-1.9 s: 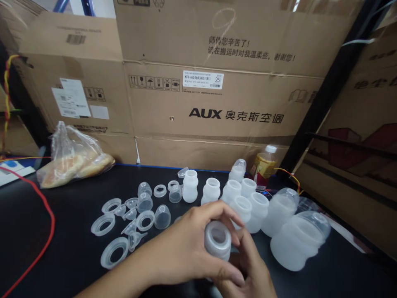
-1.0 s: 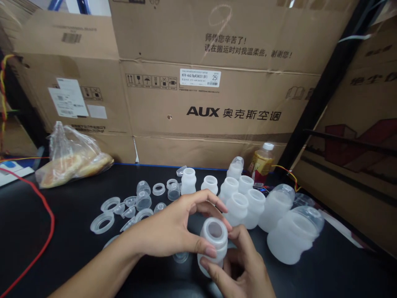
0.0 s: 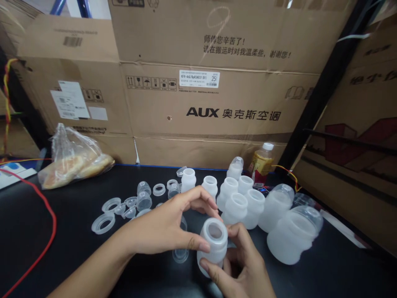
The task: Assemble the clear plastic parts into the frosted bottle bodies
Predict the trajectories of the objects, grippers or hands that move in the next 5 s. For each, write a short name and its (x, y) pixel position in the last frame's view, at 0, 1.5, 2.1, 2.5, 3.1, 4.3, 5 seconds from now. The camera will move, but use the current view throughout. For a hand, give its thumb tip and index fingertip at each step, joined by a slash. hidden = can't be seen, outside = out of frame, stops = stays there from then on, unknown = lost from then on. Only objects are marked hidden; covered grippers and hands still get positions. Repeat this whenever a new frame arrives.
frosted bottle body: (211, 255) (208, 255) (208, 256) (208, 256) (206, 258) (206, 259) (204, 260)
clear bottle nipple: (181, 254) (209, 225) (210, 228) (210, 228) (211, 231) hidden hidden
clear dome cap: (182, 223) (182, 223) (182, 223) (182, 223) (182, 223) (206, 224) (205, 231)
left hand: (215, 261)/(215, 214) (217, 242)/(219, 223) (215, 240)/(222, 216) (215, 246)/(221, 218) (198, 243)/(202, 207) (211, 246)/(215, 206) (223, 262)/(218, 224)

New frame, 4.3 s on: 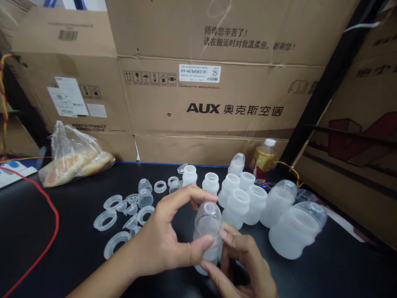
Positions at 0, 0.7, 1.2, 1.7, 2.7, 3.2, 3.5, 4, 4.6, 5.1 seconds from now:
frosted bottle body: (208, 255) (205, 256) (204, 255) (205, 255) (205, 253) (218, 223) (209, 215) stops
clear dome cap: (208, 220) (207, 228) (208, 224) (209, 229) (197, 212) (209, 194) (205, 191) stops
frosted bottle body: (237, 208) (237, 208) (237, 208) (237, 208) (237, 208) (237, 208) (237, 208) (237, 208) (235, 212) (245, 223)
left hand: (214, 242)/(217, 202) (226, 258)/(220, 220) (224, 254)/(225, 203) (225, 249)/(227, 213) (213, 223)/(212, 199) (212, 202)/(208, 169) (186, 215)/(179, 184) (134, 238)/(135, 220) (145, 237)/(145, 220) (144, 234)/(148, 222)

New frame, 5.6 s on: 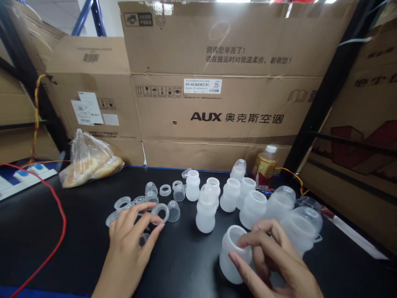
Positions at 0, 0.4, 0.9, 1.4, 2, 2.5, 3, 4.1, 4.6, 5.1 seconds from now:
frosted bottle body: (235, 253) (218, 246) (210, 250) (210, 253) (211, 254) (211, 255) (216, 259) (216, 257) (219, 254) (219, 255)
clear screw collar: (159, 214) (164, 224) (215, 228) (213, 236) (216, 239) (219, 241) (231, 246) (229, 246) (222, 241) (223, 240)
left hand: (155, 221)/(158, 226) (162, 228)/(154, 239) (223, 247)/(222, 233) (234, 254)/(214, 215) (246, 265)/(218, 219) (233, 268)/(209, 218) (232, 258)/(202, 214) (232, 252)/(197, 220) unknown
right hand: (233, 252)/(237, 252) (216, 248)/(229, 215) (206, 255)/(207, 235) (206, 263)/(212, 245) (201, 271)/(216, 247) (200, 267)/(223, 249) (209, 275)/(228, 251) (211, 267)/(229, 250) (211, 266)/(229, 248) (209, 263)/(228, 249)

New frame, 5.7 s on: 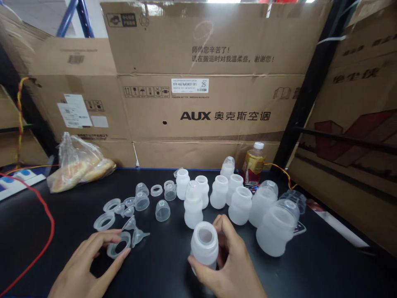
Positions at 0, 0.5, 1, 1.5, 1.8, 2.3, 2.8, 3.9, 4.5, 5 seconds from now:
clear bottle nipple: (138, 237) (138, 237) (138, 237) (137, 224) (197, 225) (203, 231) (204, 231) (202, 231) (200, 230) (198, 230)
left hand: (124, 249)/(113, 244) (121, 247)/(115, 233) (137, 240)/(148, 226) (137, 226)/(139, 211) (198, 227)/(194, 212) (203, 237)/(195, 215) (203, 233)/(201, 215) (200, 236)/(206, 222) (204, 243)/(196, 224) (162, 214)/(165, 204)
right hand: (195, 259)/(213, 243) (193, 260)/(212, 244) (194, 260)/(212, 244) (194, 262)/(211, 246) (194, 258)/(211, 245) (192, 260)/(210, 246) (196, 260)/(210, 246) (195, 257)/(209, 248) (206, 254)/(202, 237) unknown

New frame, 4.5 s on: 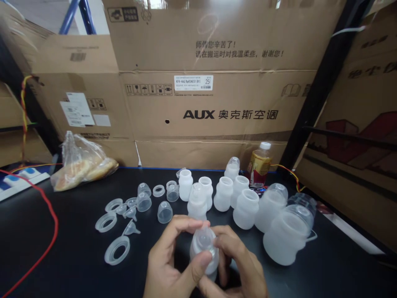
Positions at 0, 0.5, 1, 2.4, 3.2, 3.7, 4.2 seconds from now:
frosted bottle body: (204, 260) (203, 260) (202, 261) (207, 255) (206, 246) (205, 243) (183, 250)
clear dome cap: (164, 213) (165, 213) (185, 215) (203, 236) (203, 229) (203, 225) (181, 223)
left hand: (209, 251)/(200, 229) (164, 215)/(167, 205) (190, 220)/(192, 197) (199, 241)/(210, 220) unknown

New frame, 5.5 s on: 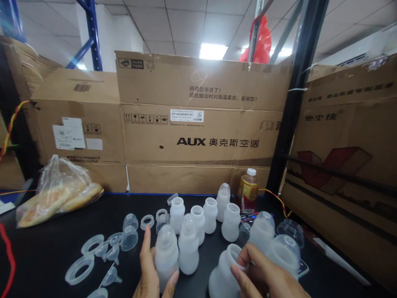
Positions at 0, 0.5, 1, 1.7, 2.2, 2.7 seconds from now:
wide clear screw collar: (98, 294) (98, 294) outside (209, 278) stops
frosted bottle body: hidden hidden (214, 276) (206, 288) outside outside

